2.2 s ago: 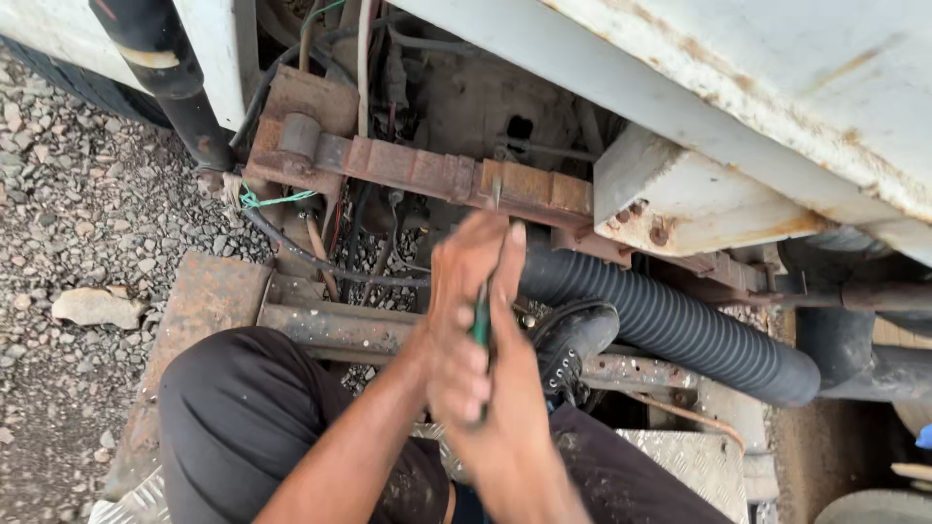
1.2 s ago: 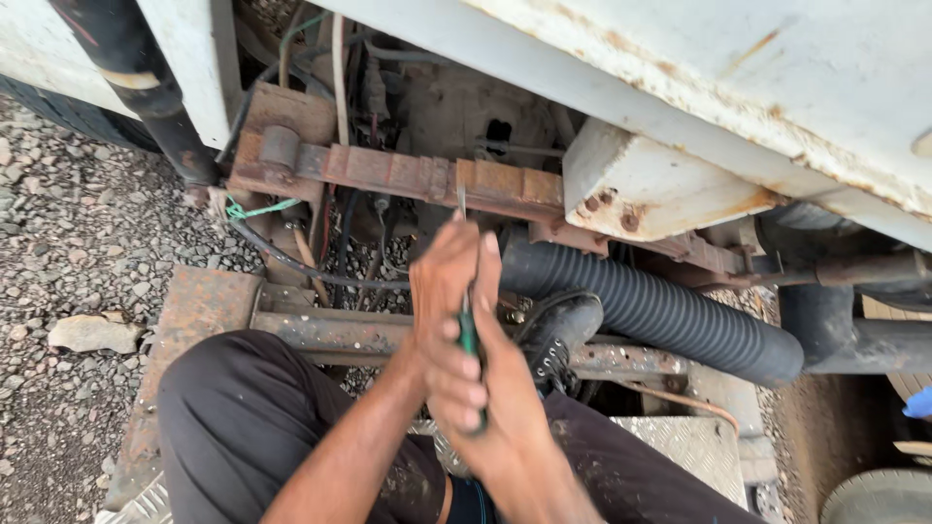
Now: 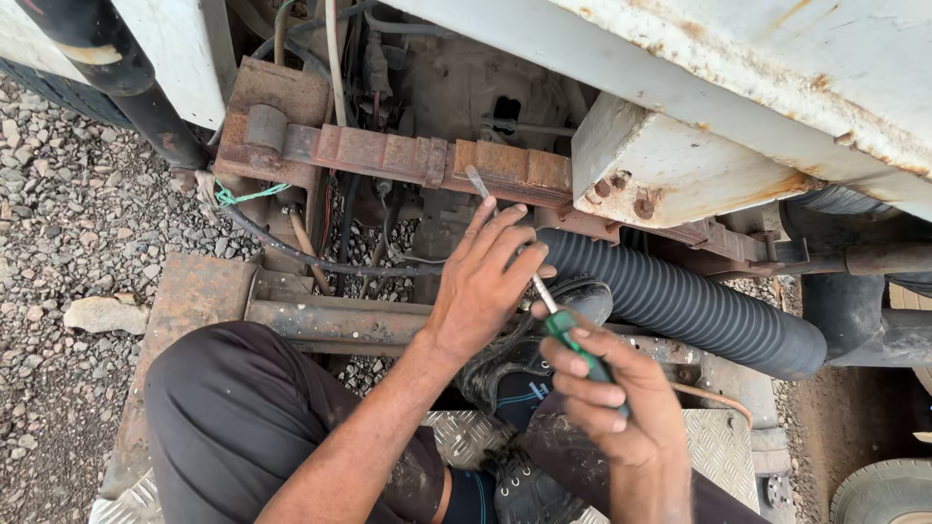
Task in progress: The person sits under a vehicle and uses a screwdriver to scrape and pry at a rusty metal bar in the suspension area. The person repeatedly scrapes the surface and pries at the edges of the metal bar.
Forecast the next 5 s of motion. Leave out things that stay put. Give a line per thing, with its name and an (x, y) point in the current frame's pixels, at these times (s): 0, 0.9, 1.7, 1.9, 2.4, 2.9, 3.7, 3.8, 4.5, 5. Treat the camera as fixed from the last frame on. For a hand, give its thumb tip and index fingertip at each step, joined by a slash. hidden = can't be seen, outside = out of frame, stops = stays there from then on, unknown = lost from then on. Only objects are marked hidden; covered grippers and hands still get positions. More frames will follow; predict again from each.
green-handled screwdriver: (543, 291) (558, 256) (559, 273) (554, 277) (561, 266) (548, 267) (475, 305) (476, 303) (473, 294) (469, 277)
left hand: (550, 273)/(537, 252) (538, 245)/(536, 231) (551, 259)/(537, 244) (550, 261)/(534, 242) (547, 245)/(540, 222) (549, 250)/(534, 236) (531, 277)/(504, 280) (531, 284)/(497, 291) (512, 256)/(481, 279) (515, 247)/(477, 270)
right hand: (581, 336)/(542, 315) (601, 298)/(605, 280) (599, 315)/(603, 300) (593, 315)/(598, 297) (594, 305)/(600, 288) (584, 311)/(589, 297) (435, 357)/(441, 338) (432, 358)/(444, 339) (444, 324)/(425, 304) (432, 301)/(418, 283)

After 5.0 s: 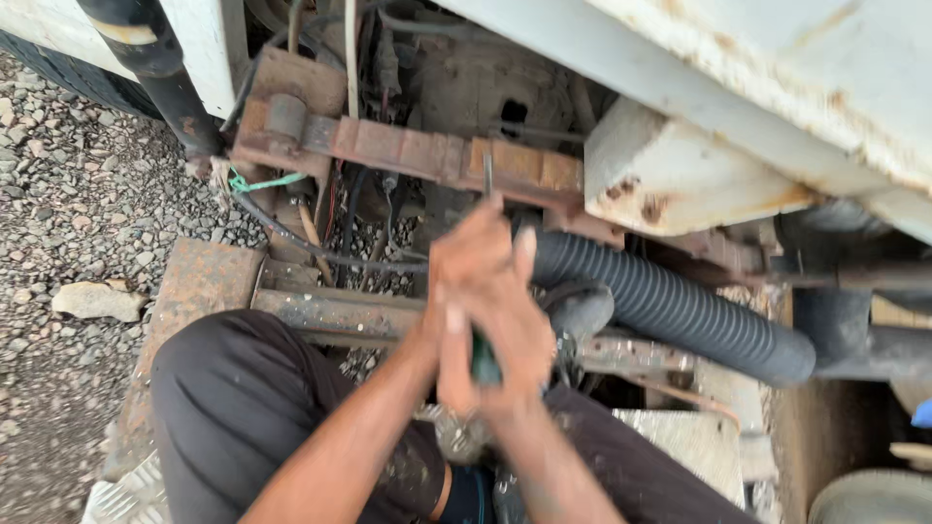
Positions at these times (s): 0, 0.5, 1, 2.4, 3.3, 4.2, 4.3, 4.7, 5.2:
green-handled screwdriver: (486, 272) (497, 259) (485, 285) (498, 329) (489, 307) (474, 275) (484, 279) (490, 278) (476, 270)
left hand: (529, 245)/(490, 267) (531, 241)/(499, 267) (512, 240)/(488, 278) (528, 291)/(506, 319) (523, 269)/(503, 287) (508, 241)/(481, 260) (514, 254)/(495, 250) (526, 250)/(502, 249) (508, 237)/(489, 258)
right hand: (454, 293)/(442, 274) (476, 311)/(470, 298) (461, 320)/(452, 303) (485, 324)/(482, 316) (460, 386)/(455, 367) (445, 312)/(437, 297) (456, 317)/(448, 302) (465, 317)/(463, 306) (438, 338)/(431, 313)

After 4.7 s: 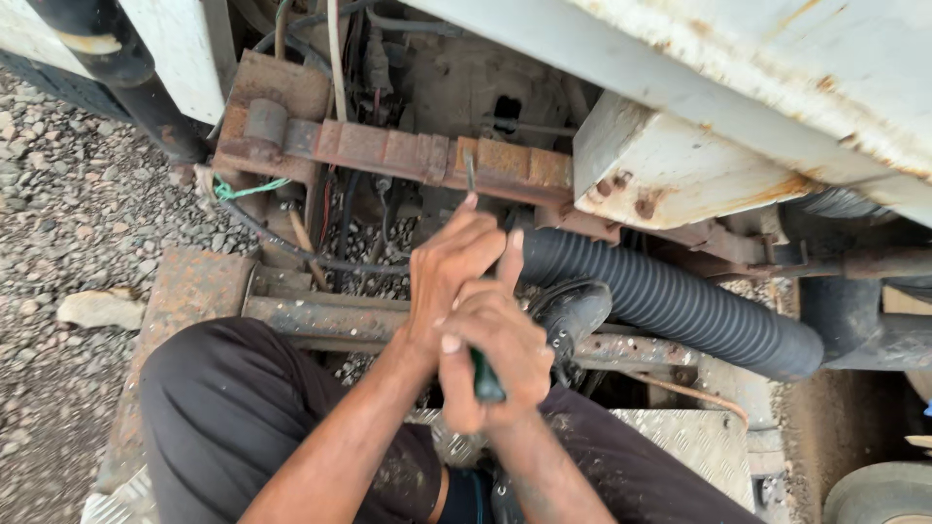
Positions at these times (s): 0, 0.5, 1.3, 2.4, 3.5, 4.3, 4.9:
green-handled screwdriver: (478, 279) (462, 271) (526, 324) (525, 292) (523, 303) (523, 277) (503, 283)
left hand: (515, 249)/(491, 249) (495, 237)/(477, 258) (524, 284)/(494, 288) (504, 249)/(506, 210) (528, 277)/(540, 238) (534, 265)/(549, 243) (526, 260)/(547, 238)
right hand: (452, 319)/(448, 309) (425, 342)/(415, 318) (576, 319)/(569, 316) (527, 297)/(514, 316) (539, 294)/(523, 310) (538, 253)/(530, 276) (515, 263)/(500, 287)

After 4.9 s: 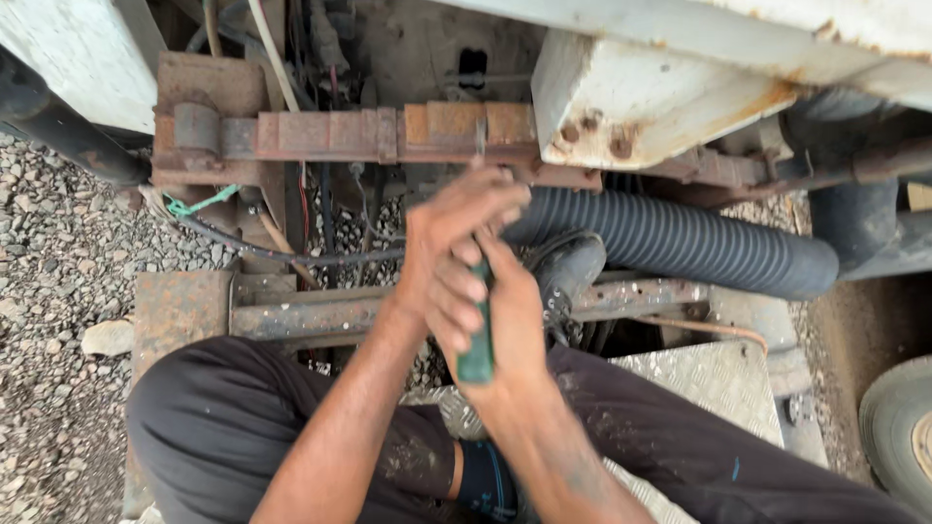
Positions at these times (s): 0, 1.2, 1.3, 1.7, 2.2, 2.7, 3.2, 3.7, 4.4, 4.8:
green-handled screwdriver: (478, 253) (512, 264) (502, 233) (504, 234) (506, 230) (502, 240) (504, 268) (503, 256) (508, 283) (517, 280)
left hand: (500, 224)/(517, 197) (528, 223)/(533, 204) (522, 200)/(528, 177) (511, 208)/(525, 178) (512, 224)/(524, 179) (510, 223)/(519, 197) (521, 223)/(532, 199) (516, 202)/(527, 188) (571, 254)/(555, 247) (555, 256)/(547, 224)
right hand: (487, 230)/(474, 258) (522, 238)/(518, 265) (512, 219)/(509, 245) (513, 223)/(507, 245) (519, 221)/(515, 250) (514, 231)/(509, 258) (510, 242)/(508, 270) (534, 317)/(515, 275) (501, 348)/(488, 335) (518, 294)/(507, 288)

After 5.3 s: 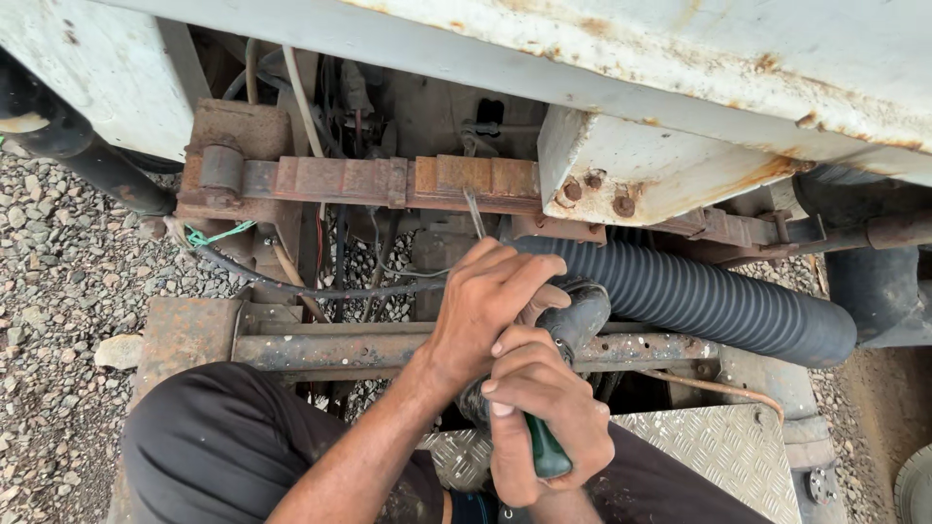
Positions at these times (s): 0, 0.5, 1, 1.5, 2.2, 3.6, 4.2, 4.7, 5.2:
green-handled screwdriver: (511, 329) (505, 320) (493, 280) (492, 305) (486, 328) (504, 347) (505, 290) (510, 345) (541, 305)
left hand: (554, 306)/(556, 272) (554, 276)/(551, 253) (543, 258)/(536, 241) (518, 263)/(516, 254) (528, 290)/(514, 273) (570, 307)/(550, 284) (560, 282)/(560, 257) (541, 284)/(528, 256) (539, 289)/(558, 254)
right hand: (502, 399)/(500, 393) (502, 371)/(495, 364) (487, 342)/(476, 336) (486, 356)/(478, 349) (482, 404)/(482, 402) (475, 411)/(477, 409) (479, 357)/(470, 349) (493, 409)/(484, 404) (515, 349)/(515, 340)

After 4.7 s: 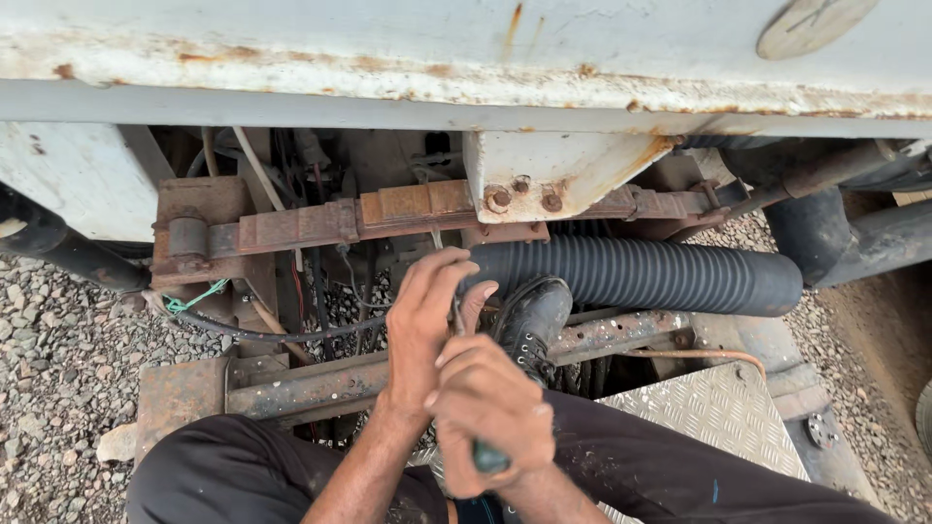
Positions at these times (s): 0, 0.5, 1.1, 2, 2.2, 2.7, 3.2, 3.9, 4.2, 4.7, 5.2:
green-handled screwdriver: (463, 345) (485, 304) (476, 315) (470, 283) (482, 314) (466, 291) (460, 295) (447, 298) (392, 245) (403, 268) (361, 283)
left hand: (487, 287)/(470, 264) (485, 292)/(497, 258) (481, 311)/(485, 258) (479, 291)/(488, 247) (477, 283)/(477, 249) (472, 291)/(475, 256) (470, 282)/(465, 254) (438, 291)/(436, 251) (384, 270)/(389, 237) (385, 269)/(379, 238) (382, 279)/(366, 257)
right hand: (454, 402)/(439, 397) (466, 346)/(460, 337) (445, 366)/(436, 359) (451, 333)/(438, 333) (461, 334)/(452, 336) (445, 338)/(434, 341) (447, 341)/(439, 341) (441, 329)/(431, 312) (444, 289)/(430, 250) (433, 285)/(420, 252) (386, 302)/(382, 271)

